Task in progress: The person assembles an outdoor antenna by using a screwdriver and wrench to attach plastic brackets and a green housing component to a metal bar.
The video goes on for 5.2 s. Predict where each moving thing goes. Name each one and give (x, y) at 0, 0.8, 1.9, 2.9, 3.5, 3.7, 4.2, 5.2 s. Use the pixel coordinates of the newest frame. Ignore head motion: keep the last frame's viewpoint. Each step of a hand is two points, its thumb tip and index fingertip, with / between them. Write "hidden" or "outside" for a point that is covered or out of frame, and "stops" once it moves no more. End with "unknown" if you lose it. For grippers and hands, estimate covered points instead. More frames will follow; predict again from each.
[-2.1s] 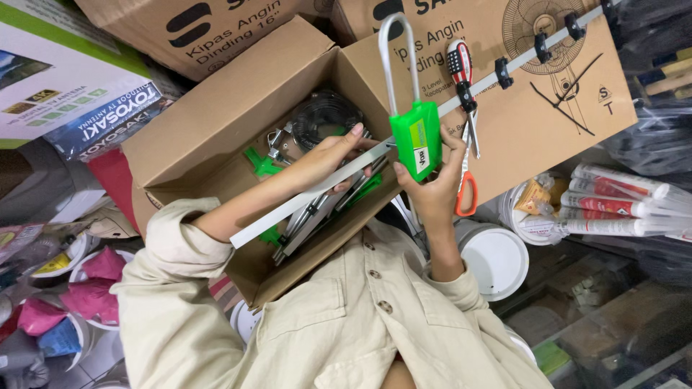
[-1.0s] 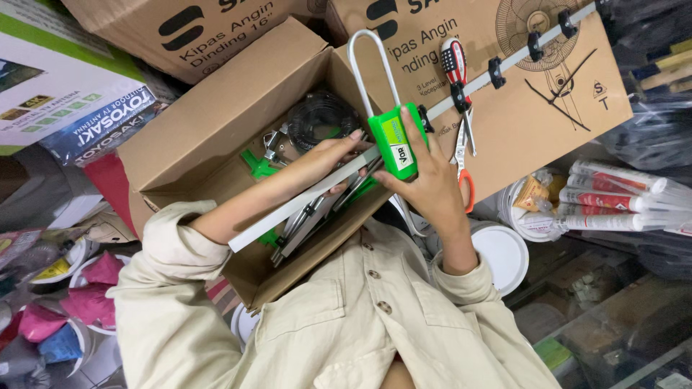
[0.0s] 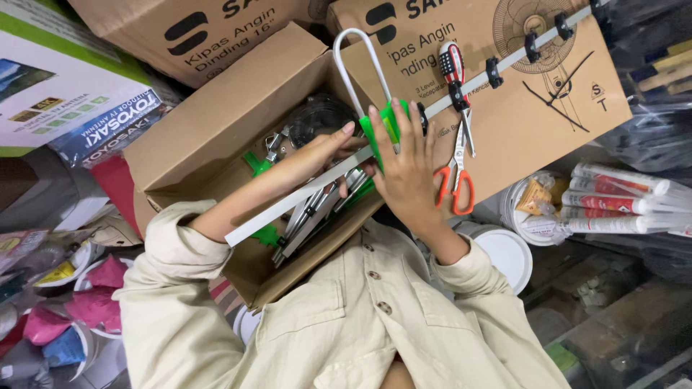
long metal bar with black clips: (430, 111) (440, 110) (432, 85) (424, 112) (412, 124) (409, 127) (400, 130) (408, 115)
green housing with metal loop: (389, 134) (402, 135) (406, 123) (378, 144) (364, 144) (366, 143) (361, 145) (371, 130)
left hand: (349, 125)/(374, 144) (362, 156)/(379, 144) (363, 147)/(389, 110) (359, 156)/(372, 137) (346, 174)/(352, 126) (351, 172)/(353, 126) (354, 173)/(360, 123) (365, 158)/(370, 104)
right hand: (367, 165)/(373, 110) (371, 158)/(363, 143) (396, 134)/(479, 43) (378, 158)/(393, 147) (432, 157)/(442, 138) (384, 152)/(427, 105) (385, 155)/(416, 109) (348, 250)/(342, 247)

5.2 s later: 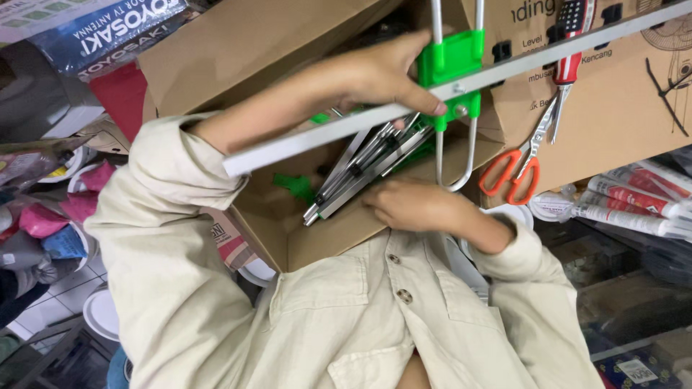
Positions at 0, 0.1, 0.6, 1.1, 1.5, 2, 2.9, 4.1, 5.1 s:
long metal bar with black clips: (508, 68) (508, 63) (511, 62) (518, 31) (516, 30) (515, 28) (514, 33) (511, 60) (509, 65)
green housing with metal loop: (452, 79) (452, 68) (454, 72) (457, 40) (457, 39) (454, 38) (453, 42) (451, 76) (449, 78)
left hand: (438, 114)/(456, 42) (439, 107)/(453, 37) (447, 103)/(463, 42) (444, 66)/outside (444, 62)/outside (436, 69)/outside (437, 75)/outside (443, 105)/(442, 45) (439, 108)/(447, 42)
right hand: (379, 213)/(371, 206) (373, 211)/(368, 200) (352, 166)/(344, 145) (341, 123)/(342, 117) (332, 112)/(323, 94) (322, 105)/(318, 97) (323, 110)/(315, 95) (471, 93)/(477, 84) (464, 99)/(461, 87)

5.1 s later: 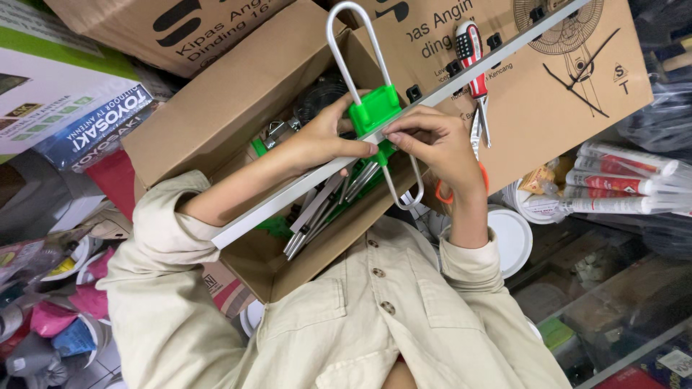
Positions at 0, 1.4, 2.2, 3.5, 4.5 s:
right hand: (394, 138)/(390, 129) (391, 141)/(388, 126) (391, 140)/(391, 128) (386, 140)/(393, 127) (396, 154)/(398, 120)

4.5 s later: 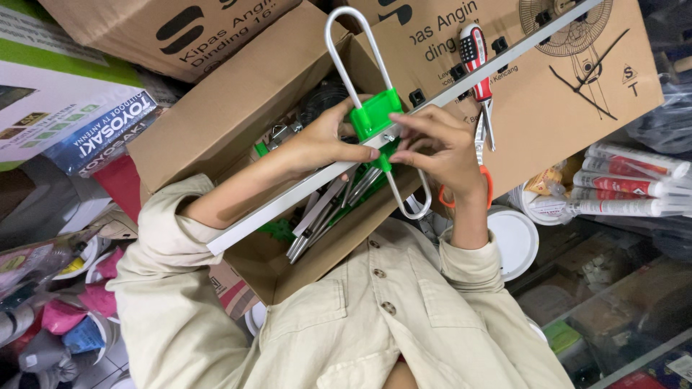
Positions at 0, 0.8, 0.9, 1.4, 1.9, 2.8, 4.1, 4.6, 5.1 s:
small metal wing nut: (387, 137) (385, 137) (385, 137) (383, 136) (384, 135) (385, 136) (380, 142) (376, 143) (375, 148)
right hand: (396, 157)/(398, 123) (395, 164)/(406, 124) (393, 166)/(396, 132) (393, 164)/(400, 120) (392, 157)/(403, 131) (385, 138)/(393, 127) (376, 146)/(388, 131) (381, 143)/(388, 133) (376, 137)/(385, 129)

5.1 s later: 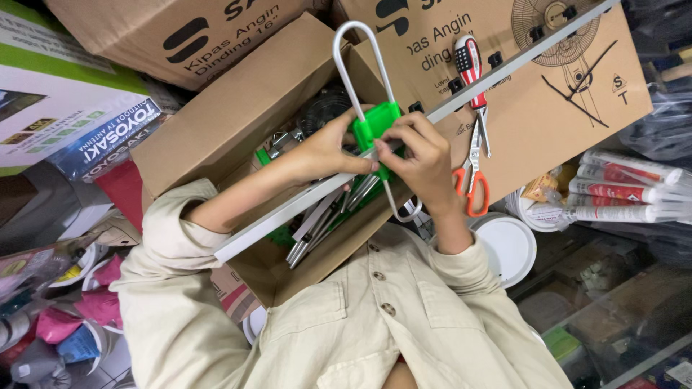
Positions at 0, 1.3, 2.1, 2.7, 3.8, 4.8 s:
right hand: (378, 142)/(386, 134) (389, 158)/(397, 149) (387, 153)/(395, 140) (391, 154)/(393, 144) (386, 153)/(391, 141) (387, 149)/(391, 141)

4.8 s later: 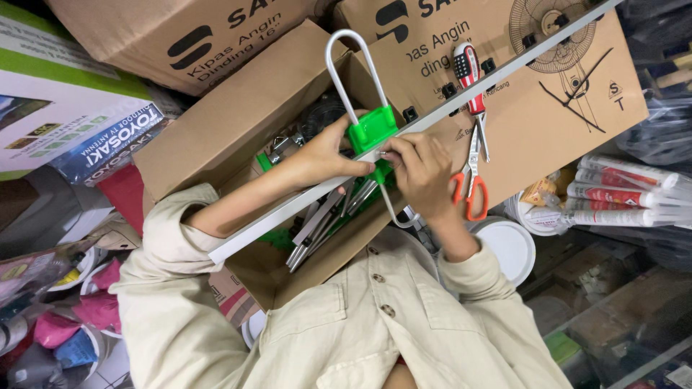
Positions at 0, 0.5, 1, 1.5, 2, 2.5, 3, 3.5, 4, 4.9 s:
left hand: (374, 168)/(376, 110) (374, 173)/(379, 115) (373, 169)/(375, 116) (379, 158)/(377, 109) (370, 140)/(372, 121) (371, 140)/(376, 133) (368, 134)/(371, 122) (368, 152)/(355, 97) (372, 149)/(362, 91) (376, 152)/(370, 94)
right hand: (387, 152)/(391, 144) (397, 156)/(395, 147) (392, 152)/(388, 146) (392, 156)/(399, 137) (388, 157)/(389, 146) (386, 151)/(392, 143) (384, 155)/(391, 133) (393, 142)/(392, 121) (397, 141)/(394, 125) (390, 154)/(396, 143)

